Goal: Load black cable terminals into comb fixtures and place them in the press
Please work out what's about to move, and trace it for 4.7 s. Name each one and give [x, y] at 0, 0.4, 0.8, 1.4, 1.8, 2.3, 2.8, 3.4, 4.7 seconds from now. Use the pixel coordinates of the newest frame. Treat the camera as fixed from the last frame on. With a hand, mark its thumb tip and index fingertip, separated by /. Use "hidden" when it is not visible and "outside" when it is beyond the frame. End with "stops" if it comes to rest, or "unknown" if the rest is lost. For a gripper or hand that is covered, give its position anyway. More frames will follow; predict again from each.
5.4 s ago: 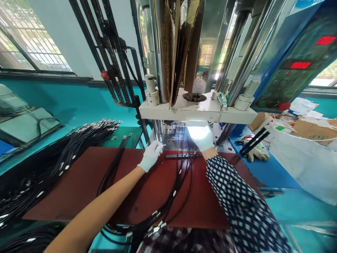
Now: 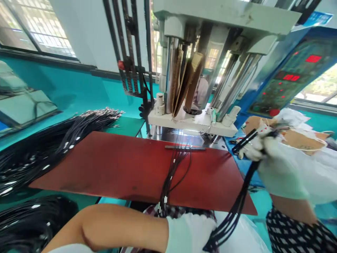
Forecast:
bundle of black cables with metal terminals: [211, 242] [188, 232] [187, 233] [187, 242] [184, 236] [182, 228] [182, 225] [182, 216] [181, 222]
gray metal comb fixture bar: [185, 148] [185, 148] [187, 149] [153, 154] [180, 156] stops
left hand: outside/[210, 229] [192, 145]/[200, 151] [173, 150]/[174, 147] [154, 155]/[152, 159] [186, 148]/[185, 161] [184, 149]/[183, 159] [183, 151]/[182, 160] stops

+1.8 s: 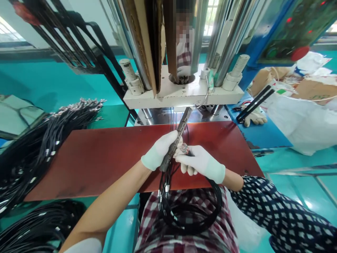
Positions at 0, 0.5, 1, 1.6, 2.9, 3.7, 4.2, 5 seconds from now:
bundle of black cables with metal terminals: [189, 228] [187, 217] [185, 214] [183, 209] [184, 213] [185, 212] stops
left hand: [179, 129]/[181, 144] [178, 131]/[179, 142] [177, 134]/[178, 144] [176, 134]/[177, 145] [175, 134]/[177, 146] [178, 136]/[178, 146] [179, 136]/[179, 148] [181, 138]/[180, 149]
right hand: [175, 158]/[181, 164] [176, 158]/[179, 163] [175, 160]/[177, 164] [182, 151]/[180, 156] [176, 158]/[176, 158] [182, 153]/[181, 159] [182, 154]/[191, 160] [186, 146]/[183, 156]

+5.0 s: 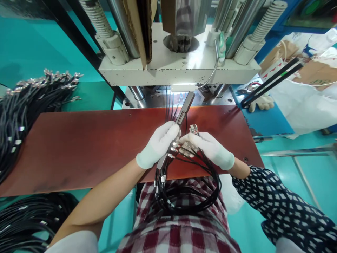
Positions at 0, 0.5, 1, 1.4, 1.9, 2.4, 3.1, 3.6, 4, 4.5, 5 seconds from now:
gray metal comb fixture bar: [176, 130] [178, 134] [180, 133] [179, 135] [180, 138] [181, 139] [182, 139] [183, 140] [181, 140] stops
left hand: [180, 126]/[178, 138] [181, 128]/[178, 141] [184, 131]/[176, 141] [185, 129]/[181, 141] [185, 133]/[180, 144] [187, 134]/[180, 144] [185, 135]/[184, 146] [189, 139]/[180, 147] [188, 135]/[181, 147] [189, 140]/[179, 147] [188, 138]/[179, 147]
right hand: [186, 135]/[181, 146] [182, 145]/[186, 150] [181, 142]/[188, 148] [193, 139]/[194, 141] [186, 139]/[193, 148] [193, 138]/[192, 138] [197, 134]/[200, 142] [192, 138]/[196, 145] [200, 134]/[201, 143] [196, 137]/[200, 151] [201, 140]/[198, 140]

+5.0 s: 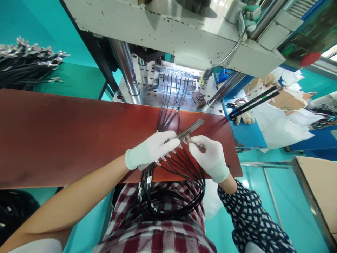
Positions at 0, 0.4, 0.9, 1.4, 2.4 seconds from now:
right hand: [192, 144]/[189, 144] [192, 140]/[192, 146] [190, 143]/[191, 146] [185, 148]/[187, 147] [174, 155]/[178, 159]

